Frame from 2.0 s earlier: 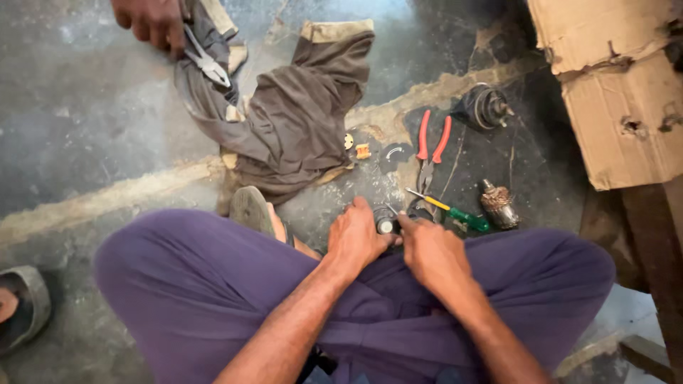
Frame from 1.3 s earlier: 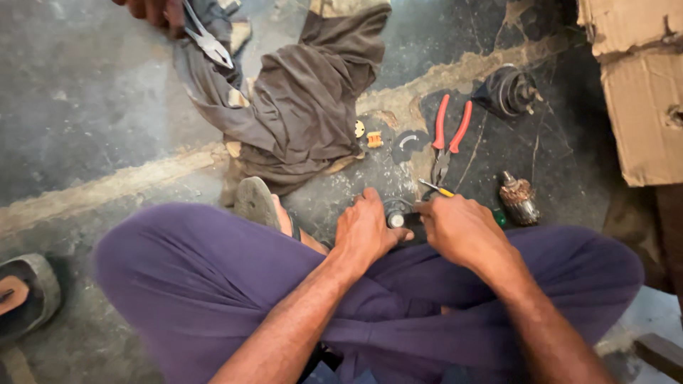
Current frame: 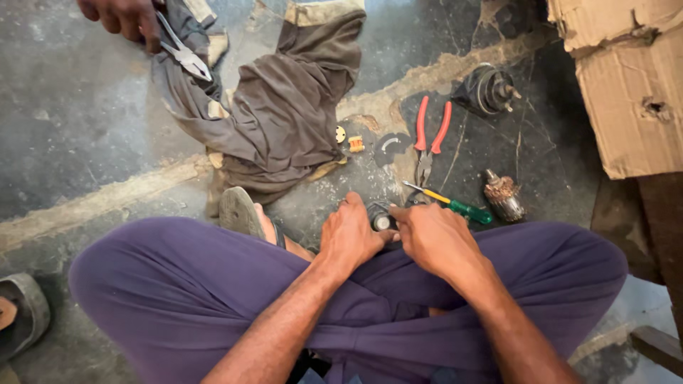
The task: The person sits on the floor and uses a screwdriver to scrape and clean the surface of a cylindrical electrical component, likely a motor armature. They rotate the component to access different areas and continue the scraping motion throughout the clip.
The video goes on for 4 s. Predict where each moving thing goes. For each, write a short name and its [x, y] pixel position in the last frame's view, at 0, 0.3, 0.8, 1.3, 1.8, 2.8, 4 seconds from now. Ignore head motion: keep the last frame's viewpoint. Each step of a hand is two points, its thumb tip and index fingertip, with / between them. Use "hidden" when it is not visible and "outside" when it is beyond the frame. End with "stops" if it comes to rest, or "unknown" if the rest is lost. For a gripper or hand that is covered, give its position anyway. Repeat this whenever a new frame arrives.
right hand: [403, 227]/[393, 212] [403, 219]/[398, 214] [402, 233]/[402, 223] [397, 247]/[398, 220] [400, 236]/[409, 225] [404, 243]/[407, 224] [395, 249]/[399, 205]

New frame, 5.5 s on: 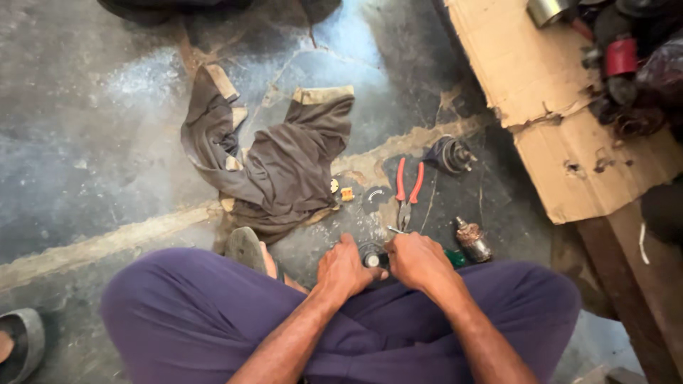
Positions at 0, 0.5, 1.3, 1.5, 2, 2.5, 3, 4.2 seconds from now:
round black motor end cap: [371, 257] [371, 260] [372, 256] [372, 256] [372, 252] [371, 250] [352, 232] [369, 222]
green-handled screwdriver with yellow shaft: hidden hidden hidden hidden [384, 245] [389, 234] [394, 228] [395, 237]
left hand: [383, 274]/[348, 245] [381, 271]/[347, 247] [385, 272]/[349, 245] [384, 271]/[349, 244] [380, 262]/[349, 244] [381, 256]/[346, 237] [360, 248]/[335, 218] [358, 209]/[375, 193]
right hand: [395, 253]/[392, 253] [392, 278]/[389, 254] [397, 251]/[394, 250] [391, 253]/[390, 254] [391, 269]/[388, 242] [385, 243]/[389, 222] [388, 236]/[390, 235] [396, 260]/[401, 231]

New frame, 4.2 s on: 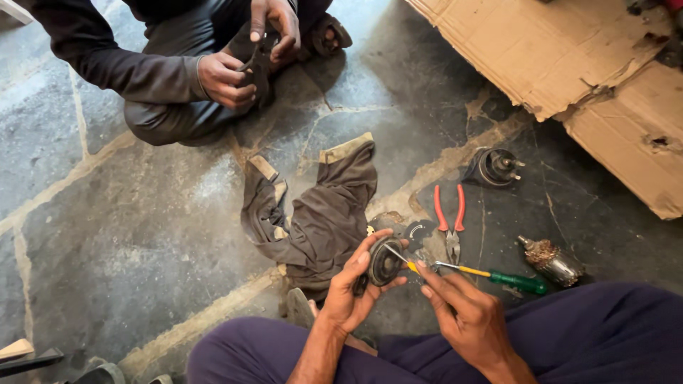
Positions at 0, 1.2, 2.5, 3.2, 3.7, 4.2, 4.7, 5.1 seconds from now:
round black motor end cap: [384, 261] [394, 292] [402, 281] [417, 307] [415, 302] [414, 323] stops
green-handled screwdriver with yellow shaft: [417, 270] [448, 298] [454, 285] [490, 312] [485, 306] [487, 323] [482, 319] [483, 325]
left hand: [364, 252]/[389, 232] [402, 278]/[415, 273] [385, 256]/[411, 254] [422, 295]/[435, 293] [420, 290]/[433, 288] [427, 317]/[440, 317] [416, 307]/[433, 310] [425, 321]/[437, 322]
right hand: [426, 293]/[419, 263] [458, 313]/[448, 294] [460, 298]/[448, 274] [497, 321]/[475, 300] [490, 318]/[471, 295] [494, 332]/[476, 321] [493, 324]/[471, 320] [487, 335]/[470, 320]

